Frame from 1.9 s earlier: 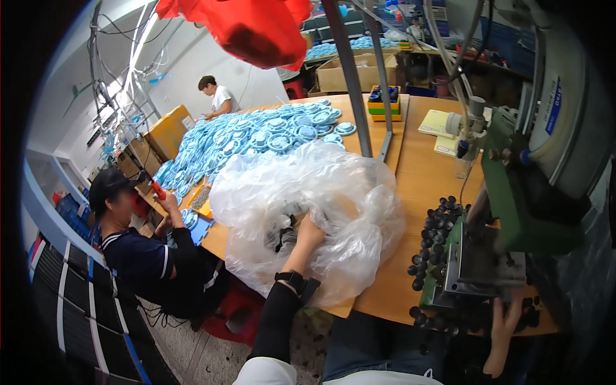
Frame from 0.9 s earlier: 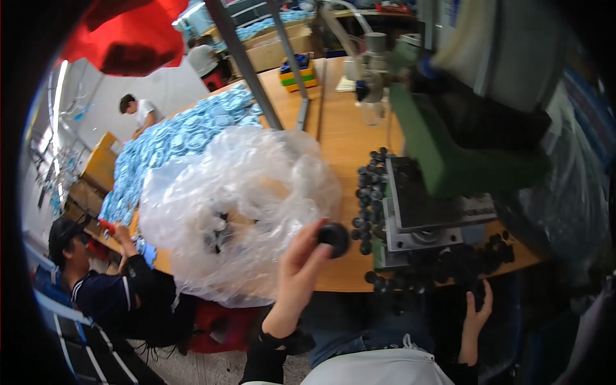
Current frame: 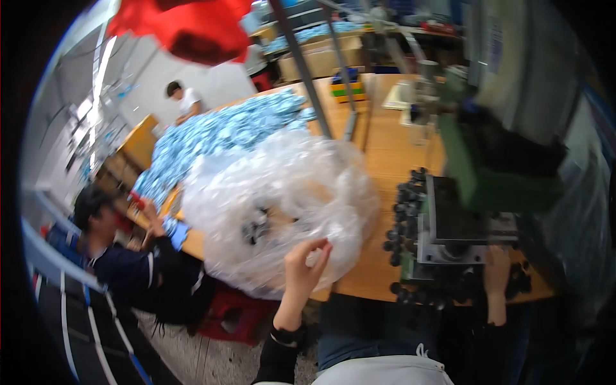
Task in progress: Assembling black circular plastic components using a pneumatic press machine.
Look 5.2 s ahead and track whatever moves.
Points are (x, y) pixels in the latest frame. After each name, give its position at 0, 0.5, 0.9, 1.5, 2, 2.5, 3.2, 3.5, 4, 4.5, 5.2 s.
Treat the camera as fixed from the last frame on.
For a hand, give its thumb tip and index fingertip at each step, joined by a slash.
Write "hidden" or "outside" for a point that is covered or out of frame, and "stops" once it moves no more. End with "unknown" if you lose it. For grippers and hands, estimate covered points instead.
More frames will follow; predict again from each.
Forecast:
black round plastic part: (456, 250) (458, 253) (459, 257) (496, 316) hidden hidden hidden hidden hidden hidden hidden
black round plastic part: hidden (301, 223) (298, 224) (434, 266) (465, 247) (469, 254) (476, 268) (498, 323) hidden hidden hidden
black round plastic part: hidden hidden hidden hidden hidden (263, 224) (411, 260) (414, 264) (434, 267) (466, 250) hidden
left hand: (330, 247)/(325, 238) (305, 228)/(297, 213) (313, 231)/(297, 213) (455, 266)/(449, 245) (275, 226)/(273, 221) (266, 221)/(259, 213) (432, 266)/(418, 233) (440, 261)/(424, 237) (458, 264)/(447, 244) (326, 258)/(318, 249) (250, 225)/(244, 221)
right hand: (488, 253)/(491, 250) (465, 265)/(480, 243) (445, 255)/(465, 236) (487, 313)/(510, 299) (490, 253)/(490, 241) (454, 247)/(461, 238) (461, 272)/(484, 251) (490, 321)/(506, 313) (466, 336)/(485, 328) (483, 260)/(483, 249) (456, 241)/(468, 223)

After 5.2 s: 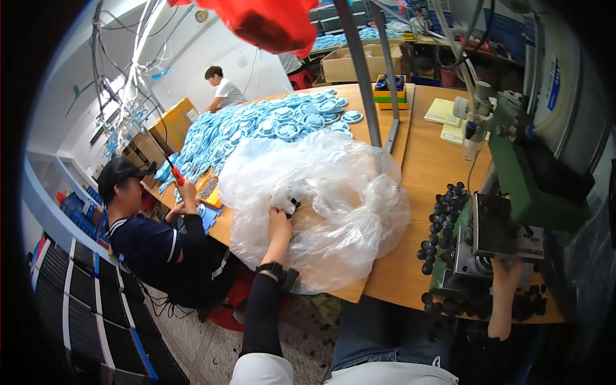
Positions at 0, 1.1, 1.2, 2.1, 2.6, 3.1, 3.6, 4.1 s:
black round plastic part: hidden hidden hidden hidden hidden (295, 203) (458, 264) (472, 266)
left hand: (289, 218)/(282, 212) (493, 272)/(489, 258) (493, 272)/(488, 257) (304, 240)/(305, 231) (328, 207)/(318, 193) (296, 208)/(290, 195) (447, 277)/(459, 264) (490, 268)/(485, 254)
right hand: (489, 257)/(502, 241) (483, 354)/(499, 346) (482, 354)/(498, 344) (521, 285)/(527, 275) (495, 258)/(507, 249) (514, 326)/(530, 319) (511, 320)/(520, 317) (512, 315)/(526, 304)

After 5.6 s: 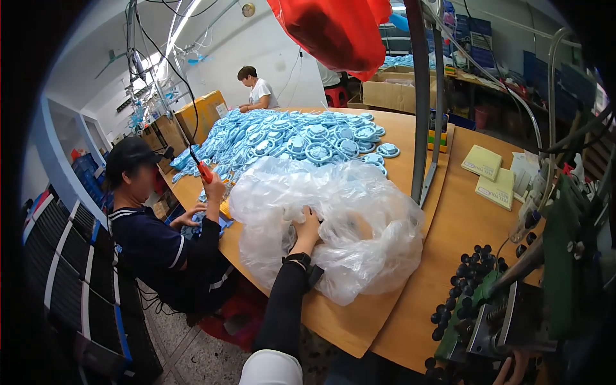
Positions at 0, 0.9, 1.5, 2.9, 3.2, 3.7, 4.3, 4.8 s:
black round plastic part: hidden (342, 266) (467, 341) (498, 343) (499, 351) (496, 344) hidden hidden
black round plastic part: hidden hidden hidden (324, 240) (303, 242) (420, 319) (466, 338) (498, 336)
left hand: (324, 222)/(315, 213) (357, 277)/(353, 254) (483, 354)/(489, 331) (332, 249)/(325, 237) (324, 248)/(313, 243) (440, 352)/(448, 319) (498, 356)/(503, 331) (363, 330)/(362, 317)
right hand: (512, 356)/(515, 349) (495, 344)/(506, 336) (504, 374)/(524, 366) (512, 352)/(527, 339) (495, 342)/(513, 330) (493, 345)/(514, 335) outside (513, 346)/(514, 340)

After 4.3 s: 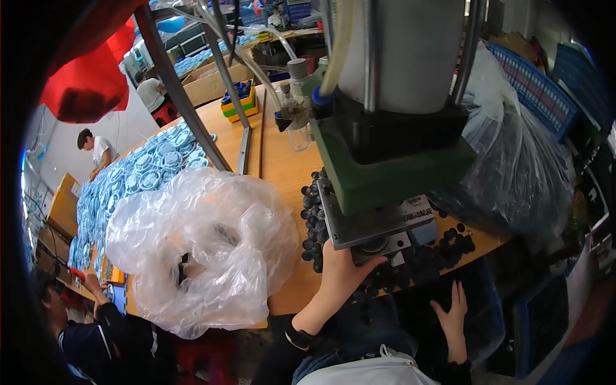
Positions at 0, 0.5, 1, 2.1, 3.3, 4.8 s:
black round plastic part: (366, 252) (396, 233) hidden (443, 308) hidden hidden
black round plastic part: hidden hidden (191, 258) (357, 258) (399, 233) (438, 308)
left hand: (382, 255)/(366, 231) (243, 304)/(231, 294) (191, 263)/(186, 258) (372, 260)/(361, 235) (215, 282)/(209, 277) (369, 258)/(352, 236)
right hand: (436, 302)/(453, 284) (420, 232)/(416, 226) (401, 244)/(408, 226) (435, 310)/(449, 296) (423, 227)/(423, 216) (430, 310)/(444, 297)

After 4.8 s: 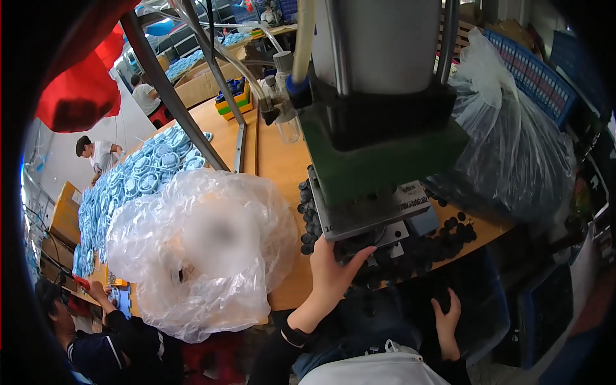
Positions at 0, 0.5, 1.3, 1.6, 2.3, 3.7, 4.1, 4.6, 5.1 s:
black round plastic part: (442, 299) (431, 285) hidden hidden hidden hidden hidden hidden hidden
black round plastic part: (348, 250) (358, 246) (393, 222) hidden hidden hidden hidden hidden hidden
black round plastic part: hidden hidden hidden hidden (182, 271) (168, 276) (322, 250) (355, 246) hidden
left hand: (367, 250)/(349, 228) (377, 239)/(366, 228) (231, 290)/(224, 285) (189, 278)/(179, 272) (194, 269)/(176, 266) (177, 279)/(166, 265) (333, 258)/(314, 232) (381, 236)/(368, 226) (377, 263)/(355, 228)
right hand: (433, 301)/(448, 287) (426, 291)/(440, 275) (423, 220)/(423, 213) (419, 227)/(419, 210) (371, 228)/(387, 206) (437, 283)/(453, 270) (435, 280)/(448, 266) (445, 269)/(455, 254) (417, 233)/(419, 216)

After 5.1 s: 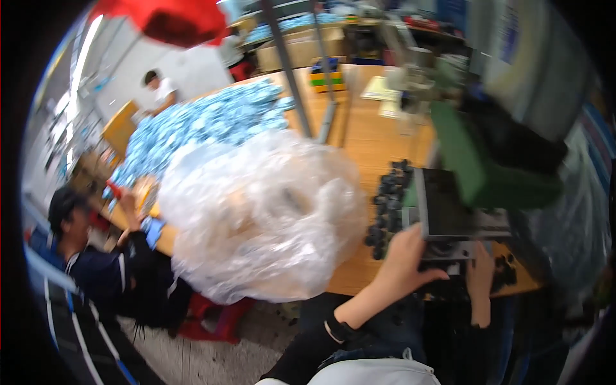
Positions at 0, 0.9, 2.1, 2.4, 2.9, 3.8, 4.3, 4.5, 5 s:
black round plastic part: hidden hidden (284, 198) (303, 215) (387, 282) (452, 249) (490, 298) (484, 325) (464, 330)
black round plastic part: hidden (245, 254) (252, 253) (244, 256) (227, 245) (389, 246) (438, 245) (434, 245) (444, 248)
black round plastic part: hidden hidden hidden hidden hidden (363, 261) (417, 248) (404, 256) (368, 273)
left hand: (441, 273)/(436, 234) (300, 276)/(282, 256) (258, 256)/(252, 240) (239, 246)/(241, 244) (233, 238)/(225, 231) (387, 260)/(374, 231) (437, 254)/(433, 235) (450, 249)/(441, 229) (394, 277)/(380, 244)
right hand: (471, 260)/(478, 244) (272, 241)/(268, 234) (285, 203)/(282, 187) (263, 202)/(264, 187) (378, 302)/(398, 266) (432, 239)/(447, 224) (479, 300)/(498, 288) (476, 325)/(491, 317) (459, 331)/(474, 326)

